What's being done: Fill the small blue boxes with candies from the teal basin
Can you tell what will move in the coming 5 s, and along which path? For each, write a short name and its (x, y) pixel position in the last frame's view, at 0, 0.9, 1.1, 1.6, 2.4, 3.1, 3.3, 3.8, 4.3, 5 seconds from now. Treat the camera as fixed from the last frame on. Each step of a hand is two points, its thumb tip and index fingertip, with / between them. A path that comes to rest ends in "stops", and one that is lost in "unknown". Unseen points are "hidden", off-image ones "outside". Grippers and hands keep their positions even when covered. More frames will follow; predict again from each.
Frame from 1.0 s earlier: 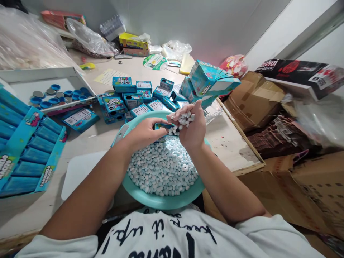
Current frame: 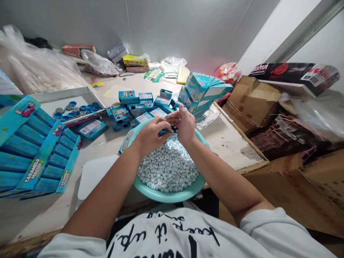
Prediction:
small blue candy box: (169, 130) (163, 130) (163, 131) (163, 130) (162, 128) (168, 132) (170, 132) (174, 129) (173, 129) (170, 131)
handful of pale blue and white candies: hidden hidden hidden hidden hidden (182, 134) (186, 120) (188, 115) (187, 112) (181, 115)
left hand: (170, 135)/(172, 133) (169, 134)/(163, 129) (168, 135)/(162, 130) (169, 135)/(163, 130) (168, 132)/(166, 123) (175, 129)/(181, 122) (172, 134)/(184, 128) (170, 135)/(183, 130) (172, 134)/(184, 129) (173, 133)/(179, 127)
right hand: (182, 105)/(171, 118) (191, 105)/(163, 114) (185, 106)/(160, 109) (172, 127)/(174, 131) (165, 166)/(165, 154) (177, 124)/(175, 129) (182, 112)/(182, 115) (189, 104)/(189, 110) (190, 103)/(186, 107) (182, 104)/(178, 110)

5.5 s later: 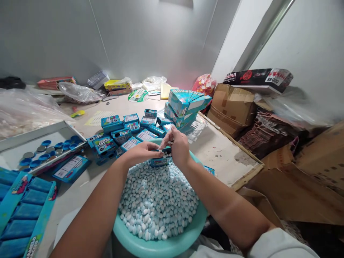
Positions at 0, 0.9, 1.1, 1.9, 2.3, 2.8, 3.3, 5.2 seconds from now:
small blue candy box: (160, 158) (159, 157) (160, 156) (159, 158) (163, 155) (155, 144) (57, 240) (64, 206)
left hand: (165, 154)/(166, 153) (161, 147)/(157, 146) (163, 147)/(159, 148) (166, 155)/(160, 145) (166, 157)/(171, 155) (155, 158)/(153, 137) (59, 238)/(26, 235) outside
right hand: (172, 124)/(167, 141) (166, 136)/(158, 142) (167, 132)/(158, 138) (171, 127)/(159, 137) (171, 129)/(163, 140) (173, 129)/(163, 137) (172, 146)/(165, 148) (152, 188)/(154, 179)

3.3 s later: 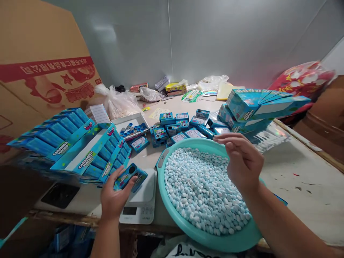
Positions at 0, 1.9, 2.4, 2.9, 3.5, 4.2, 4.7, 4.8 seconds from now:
small blue candy box: (131, 178) (135, 162) stops
left hand: (135, 176)/(124, 166) outside unknown
right hand: (225, 142)/(217, 142) (192, 178)/(195, 172) (197, 175)/(200, 176) (196, 174)/(198, 171) (185, 158)/(186, 158) (133, 152)/(131, 153) (136, 150)/(127, 152) (144, 150)/(135, 153)

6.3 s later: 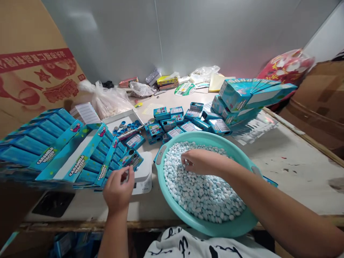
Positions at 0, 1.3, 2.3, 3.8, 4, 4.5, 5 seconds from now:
left hand: (132, 168)/(129, 167) (141, 171)/(140, 172) (130, 152)/(130, 148) (88, 215)/(87, 209) (87, 216)/(88, 210) (87, 217)/(89, 210) (86, 219)/(90, 214)
right hand: (189, 168)/(187, 167) (188, 170)/(186, 167) (187, 169)/(184, 166) (159, 152)/(158, 154) (132, 149)/(132, 152) (130, 153)/(128, 156) (167, 170)/(164, 168)

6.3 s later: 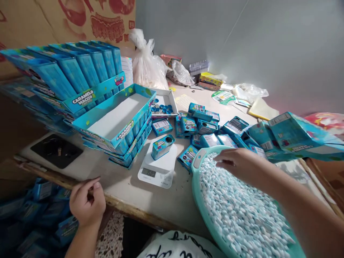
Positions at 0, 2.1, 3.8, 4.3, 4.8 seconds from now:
left hand: (99, 183)/(99, 178) (124, 180)/(118, 176) (237, 204)/(236, 200) (178, 148)/(172, 145) (174, 134)/(172, 133)

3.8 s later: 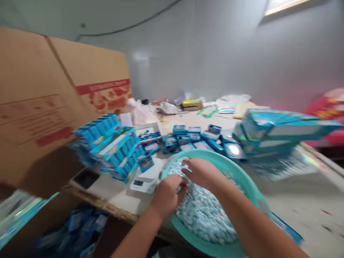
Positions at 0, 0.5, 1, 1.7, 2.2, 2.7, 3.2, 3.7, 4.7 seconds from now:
left hand: (189, 188)/(191, 187) (143, 154)/(142, 154) (147, 148)/(148, 148) (147, 152)/(151, 153) (191, 191)/(188, 188) (189, 186)/(191, 187) (150, 154)/(150, 153) (144, 148)/(145, 148) (163, 158)/(164, 154)

